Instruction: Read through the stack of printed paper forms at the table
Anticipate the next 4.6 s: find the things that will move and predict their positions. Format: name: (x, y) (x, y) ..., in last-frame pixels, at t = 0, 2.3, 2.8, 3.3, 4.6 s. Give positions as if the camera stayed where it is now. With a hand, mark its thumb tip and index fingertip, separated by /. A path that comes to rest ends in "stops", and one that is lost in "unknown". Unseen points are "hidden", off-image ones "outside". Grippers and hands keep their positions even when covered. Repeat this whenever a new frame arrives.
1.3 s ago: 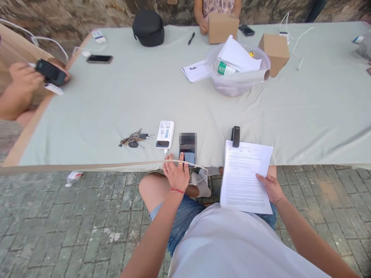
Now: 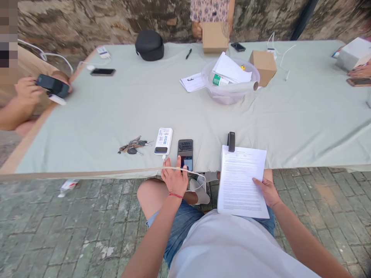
stack of printed paper forms: (242, 181) (266, 187) (269, 184) (264, 188) (245, 176)
left hand: (184, 166)/(180, 158) (200, 200)/(201, 201) (199, 195)/(199, 198) (207, 186)/(213, 193) unknown
right hand: (253, 178)/(250, 176) (274, 180)/(271, 178) (277, 181)/(275, 179) (274, 187)/(273, 183) (257, 175)/(258, 172)

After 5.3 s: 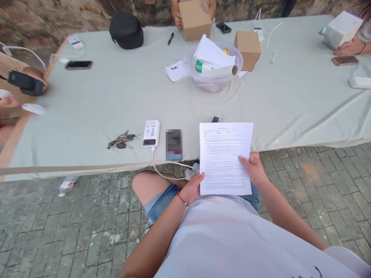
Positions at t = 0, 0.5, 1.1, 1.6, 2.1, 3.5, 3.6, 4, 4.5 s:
stack of printed paper forms: (225, 158) (220, 160) (222, 161) (229, 165) (222, 164) (226, 164) (226, 164) (228, 162) (229, 162)
left hand: (205, 173)/(214, 173) (203, 174)/(206, 174) (200, 176)/(205, 177) (204, 177)/(208, 177) (205, 179)/(209, 178) (204, 173)/(213, 174) (206, 175)/(214, 174) (210, 180)/(216, 176) (209, 180)/(216, 176)
right hand: (240, 156)/(237, 154) (233, 157)/(231, 155) (232, 162)/(232, 159) (244, 167)/(243, 163) (237, 163)/(236, 160) (239, 164)/(239, 161) stops

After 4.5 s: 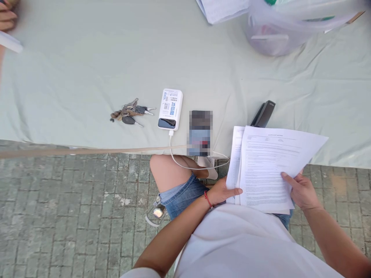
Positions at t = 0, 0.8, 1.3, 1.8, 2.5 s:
stack of printed paper forms: (268, 170) (267, 169) (267, 170) (266, 169) (266, 178)
left hand: (243, 192)/(245, 182) (245, 196)/(247, 186) (246, 197)/(247, 185) (247, 197)/(246, 184) (249, 204)/(246, 188)
right hand: (282, 172)/(279, 166) (282, 172)/(281, 166) (282, 171)/(280, 166) (283, 172)/(281, 165) (285, 185)/(278, 178)

